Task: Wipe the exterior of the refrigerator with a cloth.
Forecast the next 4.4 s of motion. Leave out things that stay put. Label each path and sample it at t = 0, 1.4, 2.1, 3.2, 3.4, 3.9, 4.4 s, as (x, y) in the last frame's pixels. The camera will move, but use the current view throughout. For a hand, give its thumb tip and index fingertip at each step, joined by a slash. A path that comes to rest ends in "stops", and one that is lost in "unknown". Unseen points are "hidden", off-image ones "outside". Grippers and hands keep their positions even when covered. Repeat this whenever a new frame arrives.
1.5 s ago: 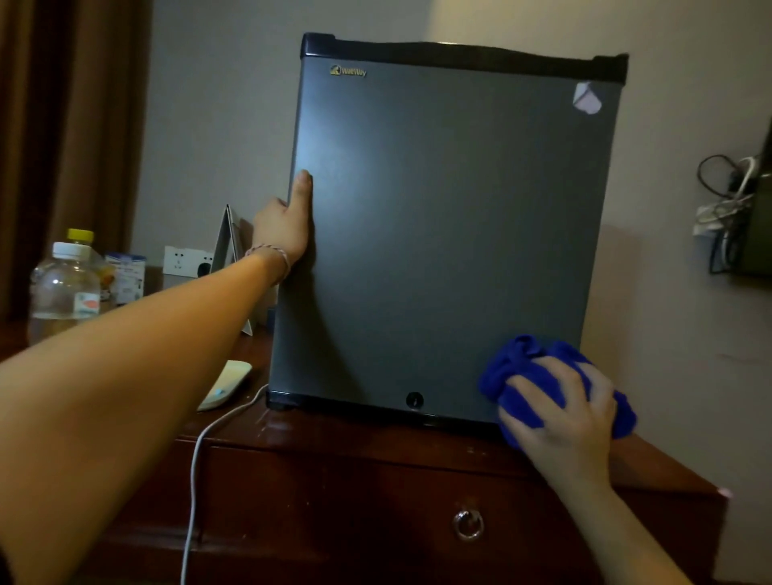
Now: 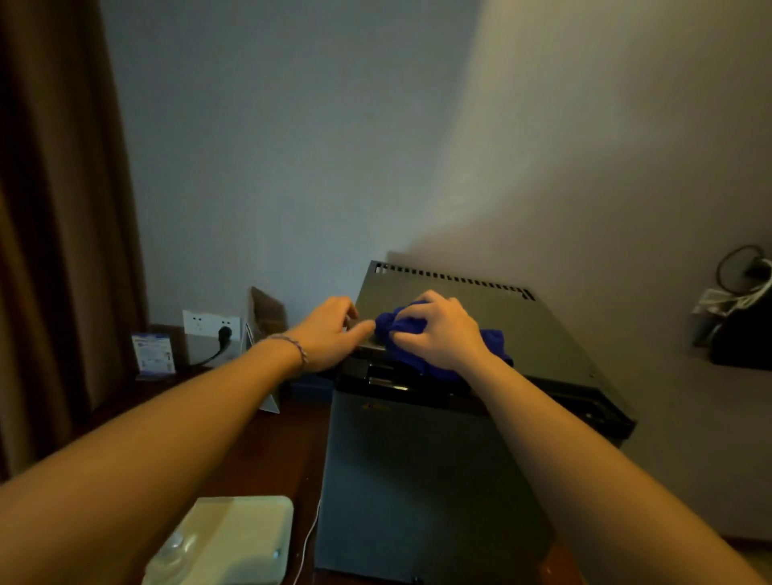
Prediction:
blue cloth: (437, 346) (403, 300) (361, 295) (364, 278) (358, 290) (337, 345) (346, 320)
left hand: (375, 322)/(358, 322) (425, 292)/(401, 283) (388, 277)/(379, 282) (365, 257)/(365, 266) (362, 273)/(363, 285) (342, 313)/(345, 332) (351, 284)/(352, 307)
right hand: (391, 331)/(392, 321) (455, 293)/(460, 293) (381, 282)/(396, 284) (361, 288)/(382, 271) stops

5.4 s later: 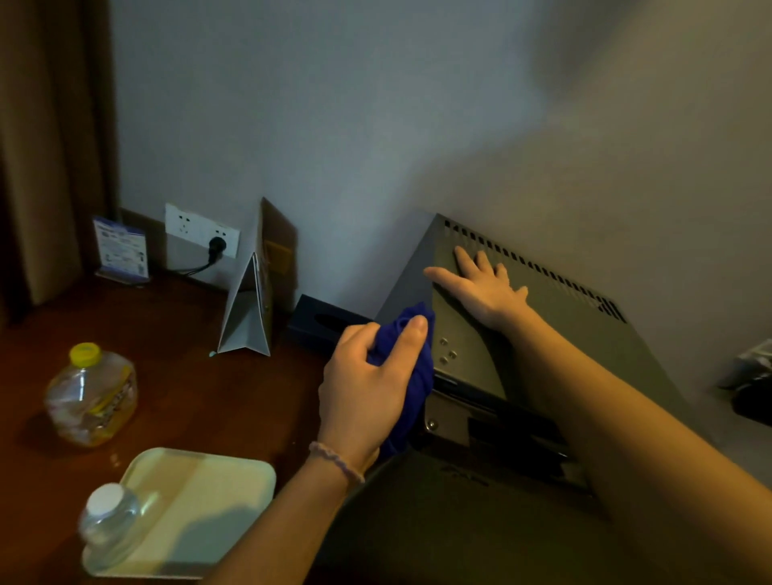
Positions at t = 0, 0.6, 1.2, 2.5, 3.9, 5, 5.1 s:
blue cloth: (408, 374) (398, 309) (380, 395) (394, 279) (369, 328) (387, 332) (389, 313)
left hand: (422, 320)/(408, 357) (413, 273)/(403, 299) (389, 354)/(383, 374) (399, 256)/(394, 281) (373, 302)/(372, 324) (391, 305)/(388, 321) (392, 290)/(389, 303)
right hand: (426, 270)/(456, 247) (426, 267)/(455, 245) (427, 267)/(454, 245) (423, 256)/(442, 228) stops

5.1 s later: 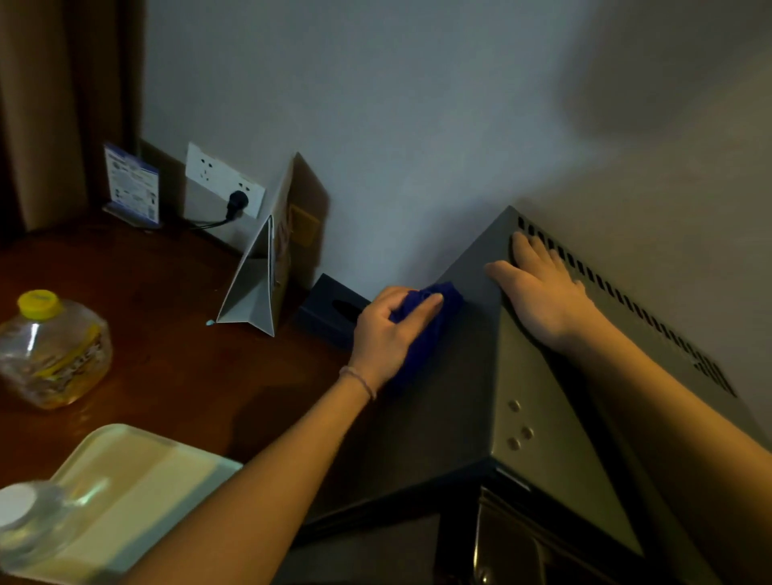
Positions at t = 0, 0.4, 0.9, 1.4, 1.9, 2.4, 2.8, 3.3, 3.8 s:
blue cloth: (425, 326) (391, 330) (341, 406) (368, 524) (403, 496) (297, 517) (310, 526) (310, 508) (324, 455)
left hand: (435, 298)/(427, 313) (396, 310)/(396, 324) (350, 386)/(353, 389) (376, 483)/(380, 485) (427, 456)/(420, 470) (304, 488)/(308, 484) (318, 489)/(326, 499) (317, 471)/(327, 465) (327, 431)/(330, 432)
right hand: (487, 262)/(514, 228) (490, 260)/(515, 223) (486, 262)/(503, 232) (481, 303)/(505, 257) (492, 309)/(510, 261) (482, 310)/(503, 261) (477, 325)/(498, 275) (457, 353)/(489, 265) (449, 344)/(496, 253)

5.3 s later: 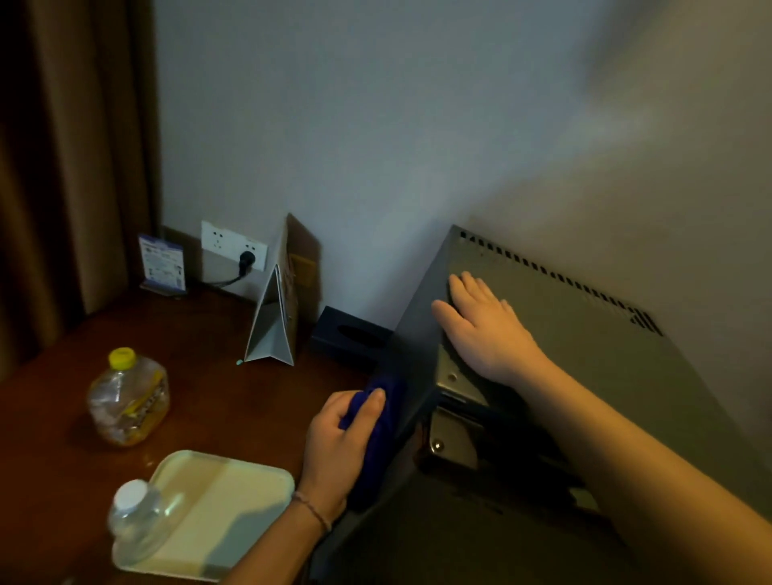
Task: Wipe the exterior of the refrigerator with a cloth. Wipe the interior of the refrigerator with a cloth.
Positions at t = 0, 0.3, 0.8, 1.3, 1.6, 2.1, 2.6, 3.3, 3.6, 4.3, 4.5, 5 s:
blue cloth: (376, 434) (394, 425) (356, 504) outside outside outside outside outside outside outside (439, 574) (405, 494)
dark gray mini fridge door: (507, 531) (507, 531) (507, 531) (523, 526) outside outside outside outside outside outside stops
left hand: (379, 399)/(386, 405) (399, 380)/(406, 389) (400, 460)/(368, 469) outside outside outside outside outside outside outside outside/(473, 556) (448, 506)/(423, 485)
right hand: (437, 301)/(450, 271) (470, 357)/(475, 315) (483, 516)/(511, 427) (511, 518)/(521, 442) outside/(519, 542) unknown

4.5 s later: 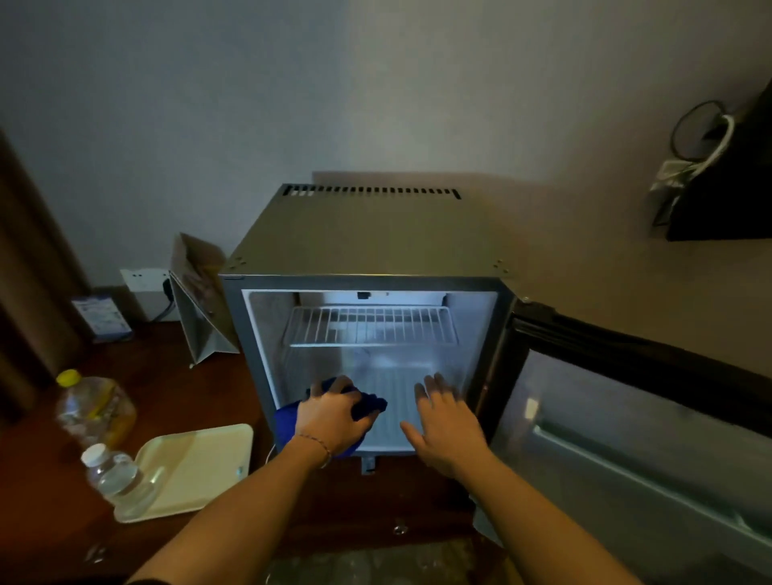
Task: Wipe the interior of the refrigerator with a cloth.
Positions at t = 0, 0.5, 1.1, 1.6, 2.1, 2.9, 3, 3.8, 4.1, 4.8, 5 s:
blue cloth: (328, 417) (336, 399) (353, 407) (343, 411) (373, 405) (333, 425) (329, 426) (315, 398) (308, 434) (313, 400) (315, 388)
left hand: (377, 410)/(359, 402) (369, 393)/(353, 390) (371, 418)/(348, 383) (360, 427)/(337, 393) (345, 439)/(329, 405) (294, 419)/(264, 388) (287, 403)/(274, 379) (276, 395)/(281, 380) (276, 395)/(282, 386) (273, 395)/(280, 388) (272, 394)/(273, 377)
right hand: (403, 419)/(419, 378) (387, 394)/(403, 377) (358, 394)/(367, 372) (333, 399)/(337, 401) (393, 392)/(403, 402) (314, 441)/(331, 423) (308, 443)/(324, 424) (300, 408)/(314, 395) (297, 443)/(314, 432) (299, 407)/(315, 398) (298, 399)/(313, 381)

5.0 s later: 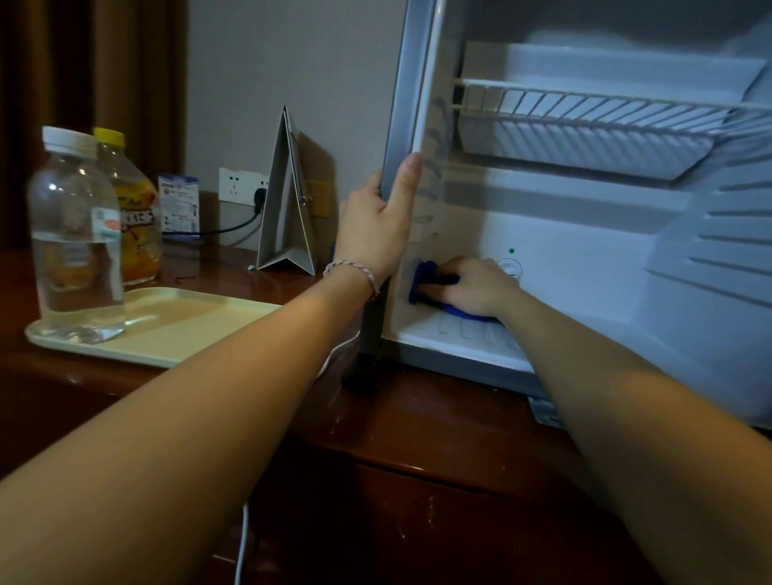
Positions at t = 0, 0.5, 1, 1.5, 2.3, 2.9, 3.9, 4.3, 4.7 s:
blue cloth: (437, 287) (445, 316) (551, 327) (444, 305) (515, 300) (534, 337) (464, 314) (475, 319) (472, 298)
left hand: (407, 160)/(400, 185) (423, 178)/(411, 195) (426, 204)/(404, 211) (424, 203)/(405, 212) (419, 205)/(404, 219) stops
right hand: (410, 284)/(430, 289) (417, 318)/(442, 319) (527, 332)/(547, 332) (408, 308)/(420, 301) (494, 300)/(520, 313) (504, 343)/(547, 346) (437, 320)/(472, 329) (448, 323)/(483, 331) (446, 299)/(463, 294)

